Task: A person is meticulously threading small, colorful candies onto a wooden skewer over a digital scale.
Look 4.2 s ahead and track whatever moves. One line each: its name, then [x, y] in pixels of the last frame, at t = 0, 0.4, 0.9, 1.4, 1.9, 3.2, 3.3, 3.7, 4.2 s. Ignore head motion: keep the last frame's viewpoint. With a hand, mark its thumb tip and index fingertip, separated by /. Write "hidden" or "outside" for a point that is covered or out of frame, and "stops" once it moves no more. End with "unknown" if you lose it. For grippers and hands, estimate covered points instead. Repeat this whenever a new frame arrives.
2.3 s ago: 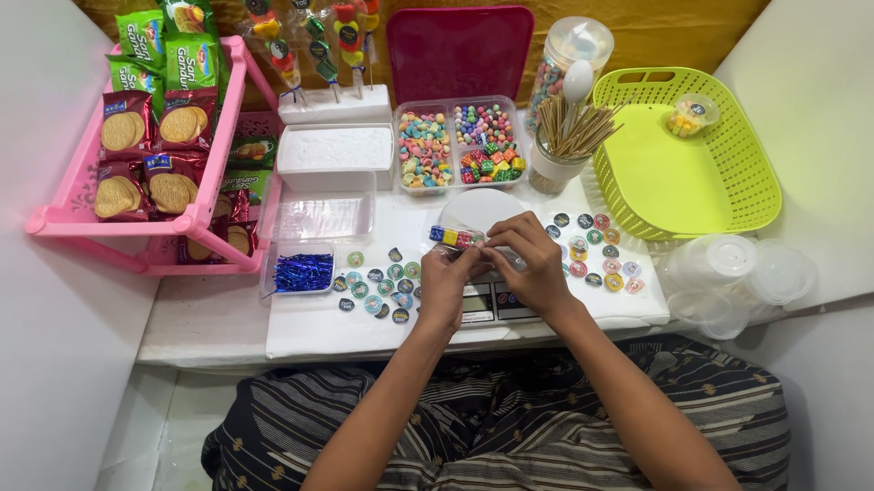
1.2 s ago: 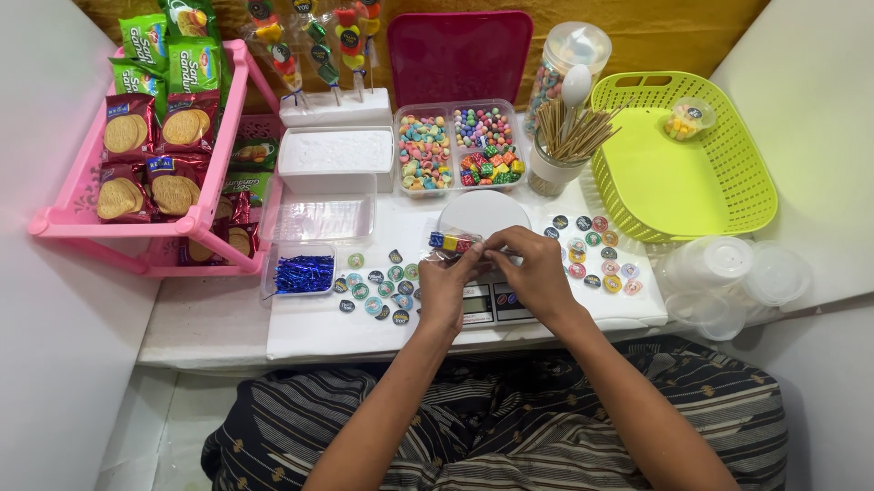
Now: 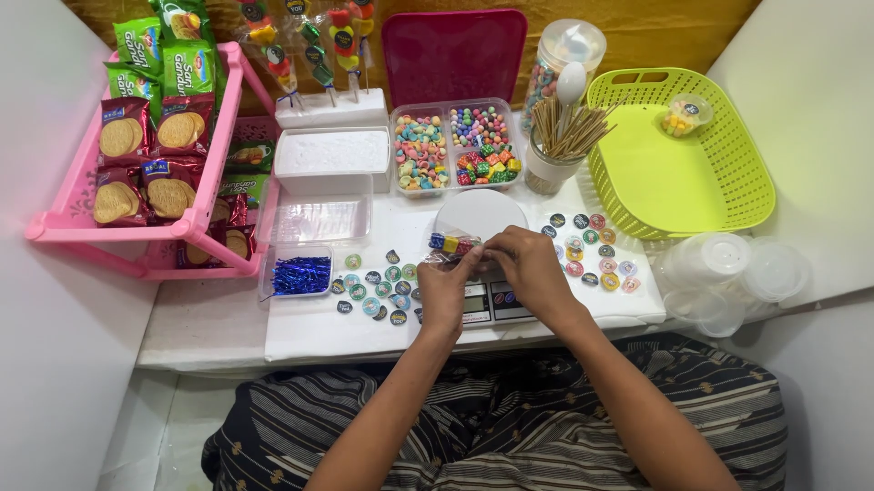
wrapped skewer of colorful cube candies: [456, 245] [458, 241] [459, 244] [463, 237] [463, 239] [474, 229] stops
left hand: [490, 242]/[464, 251] [468, 248]/[472, 232] [469, 257]/[469, 230] [466, 249]/[466, 238] [467, 250]/[474, 255] [303, 270]/[294, 267] [306, 274]/[296, 269] [290, 277]/[288, 269] [286, 271]/[287, 264]
right hand: [489, 251]/[483, 251] [489, 248]/[484, 250] [490, 252]/[483, 259] [492, 247]/[486, 257] [493, 247]/[487, 256] [499, 242]/[493, 250] stops

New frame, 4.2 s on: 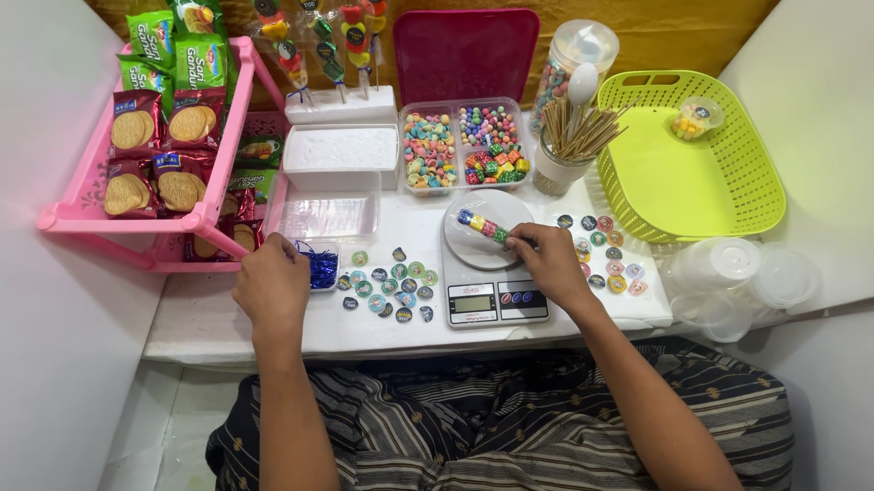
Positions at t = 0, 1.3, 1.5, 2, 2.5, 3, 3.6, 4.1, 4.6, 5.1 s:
wrapped skewer of colorful cube candies: [485, 226] [485, 228] [483, 226] [458, 249] [451, 259] [451, 256] [456, 245] [465, 235] [447, 264] [458, 287]
blue metallic twist tie: [303, 247] [281, 249] hidden hidden hidden hidden [477, 266] [486, 259] [475, 266] [471, 279]
left hand: [292, 266]/[293, 259] [276, 265]/[275, 261] [329, 250]/[329, 247] [465, 261]/[465, 255] [470, 271]/[463, 261] [478, 275]/[476, 265] [481, 271]/[477, 273] [482, 279]/[491, 273] [475, 260]/[472, 264] [471, 267]/[467, 267]
right hand: [511, 241]/[504, 249] [509, 241]/[503, 248] [507, 240]/[503, 247] [483, 254]/[477, 267] [476, 264]/[476, 275] [478, 262]/[482, 254] [481, 253]/[485, 254] [493, 247]/[493, 250] [483, 272]/[479, 272] [480, 289]/[474, 286]

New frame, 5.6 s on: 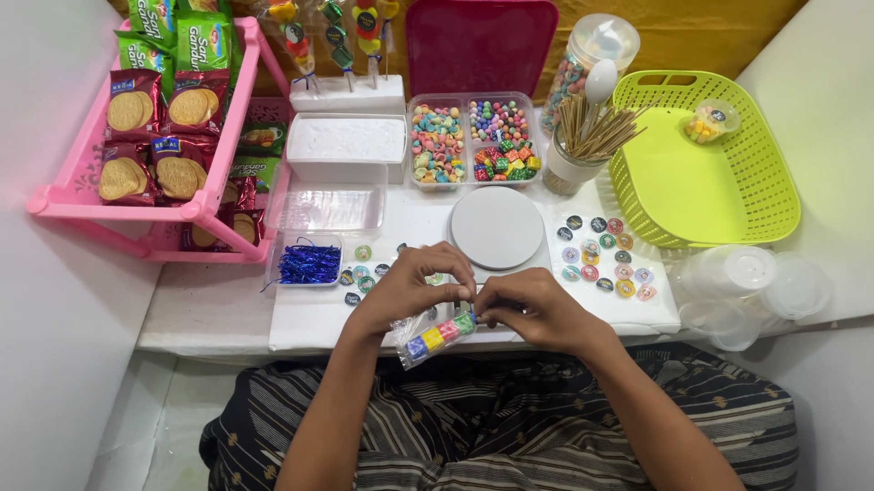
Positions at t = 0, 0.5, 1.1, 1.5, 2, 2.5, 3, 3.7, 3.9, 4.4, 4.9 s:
wrapped skewer of colorful cube candies: [441, 336] [464, 263] [466, 241] [466, 237] [465, 231] [453, 244] [447, 278] [439, 329] [459, 256] [447, 238] [478, 251]
blue metallic twist tie: [472, 310] [499, 278] [497, 262] [496, 261] [494, 252] [485, 260] [482, 281] [476, 313] [494, 265] [474, 263] [476, 284]
left hand: [475, 295]/[467, 300] [493, 280]/[495, 277] [490, 266]/[491, 273] [488, 265]/[489, 272] [490, 264]/[494, 278] [484, 259]/[480, 259] [474, 274]/[467, 275] [471, 314]/[470, 318] [477, 282]/[479, 260] [463, 255]/[469, 247] [466, 253]/[469, 238]
right hand: [480, 314]/[481, 316] [500, 270]/[499, 270] [504, 249]/[502, 254] [507, 247]/[502, 252] [506, 246]/[499, 249] [492, 260]/[486, 259] [488, 281]/[484, 285] [479, 307]/[475, 316] [500, 259]/[491, 271] [480, 265]/[480, 256] [489, 255]/[490, 258]

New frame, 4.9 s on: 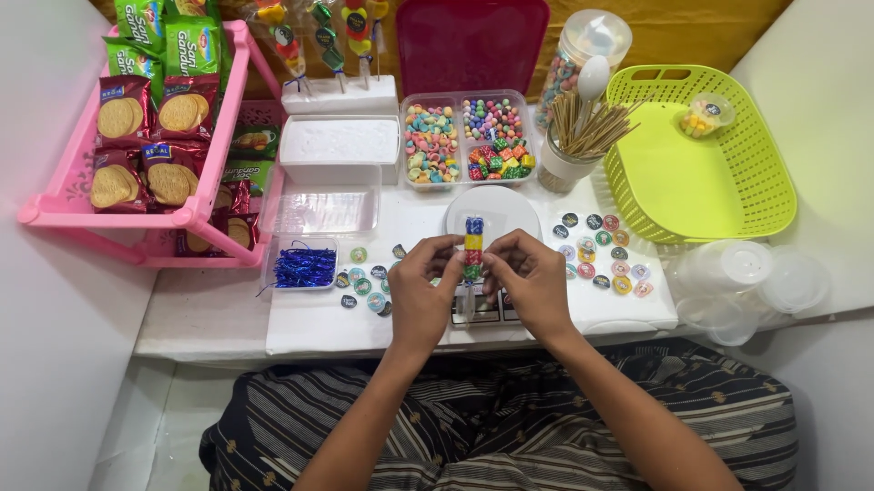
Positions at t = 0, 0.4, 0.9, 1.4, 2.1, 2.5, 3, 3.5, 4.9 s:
blue metallic twist tie: [471, 284] [477, 281] [482, 283] [487, 277] stops
left hand: [460, 254]/[463, 238] [463, 255]/[468, 240] [473, 267]/[472, 244] [471, 263]/[467, 240] [387, 259]/[404, 247] [387, 252]/[399, 247] [385, 254]/[397, 248] [385, 255]/[395, 249] [395, 257]/[403, 265]
right hand: [484, 255]/[485, 258] [490, 253]/[490, 254] [499, 246]/[492, 253] [493, 249]/[493, 250] stops

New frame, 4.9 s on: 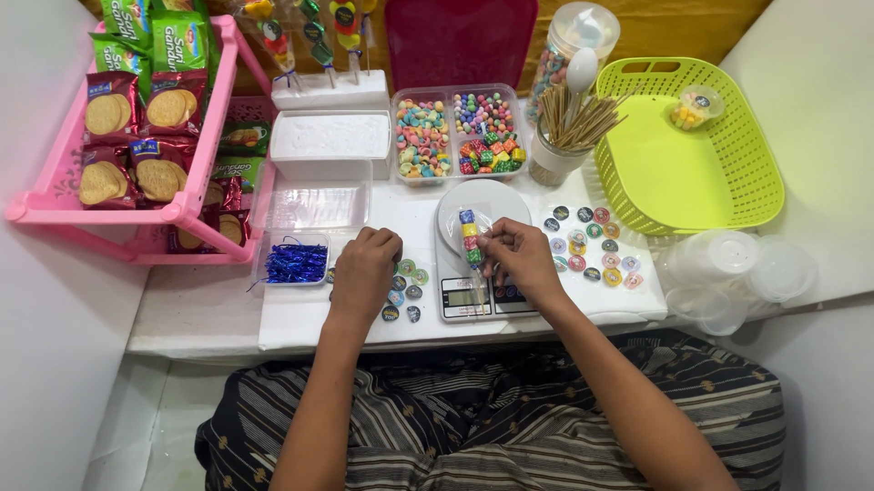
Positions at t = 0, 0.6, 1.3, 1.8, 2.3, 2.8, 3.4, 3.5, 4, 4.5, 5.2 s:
round black label sticker: hidden hidden hidden hidden [397, 248] [429, 244] [465, 237] [467, 237] [469, 238] [470, 238] [477, 241]
left hand: [388, 253]/[395, 260] [385, 253]/[398, 253] [384, 258]/[397, 252] [386, 260]/[399, 253] [389, 251]/[400, 243] [431, 243]/[438, 240] [466, 237]/[472, 231] [465, 236]/[471, 231] [472, 238]/[469, 232] [472, 241]/[465, 234] [472, 245]/[479, 237]

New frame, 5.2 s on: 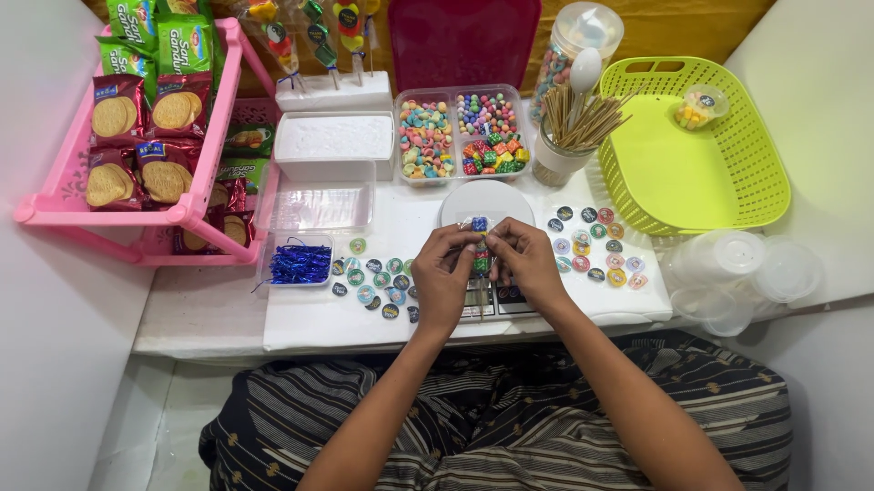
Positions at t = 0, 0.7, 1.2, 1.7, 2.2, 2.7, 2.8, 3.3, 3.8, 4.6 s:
wrapped skewer of colorful cube candies: [479, 248] [479, 247] [482, 238] [492, 232] [492, 232] [377, 131] [332, 89] [282, 65] [284, 80] [286, 79]
round black label sticker: [479, 241] [479, 241] [482, 236] [492, 229] [492, 227] [376, 127] [331, 87] [283, 66] [285, 80] [286, 77]
left hand: [475, 245]/[481, 237] [472, 245]/[475, 238] [483, 251]/[455, 212] [488, 263]/[474, 246] [483, 273]/[480, 264] [388, 173]/[389, 166] [350, 133]/[349, 126] [291, 110]/[290, 91] [295, 118]/[294, 110] [301, 122]/[283, 116]
right hand: [490, 238]/[489, 247] [491, 239]/[489, 246] [496, 232]/[489, 240] [512, 224]/[500, 232] stops

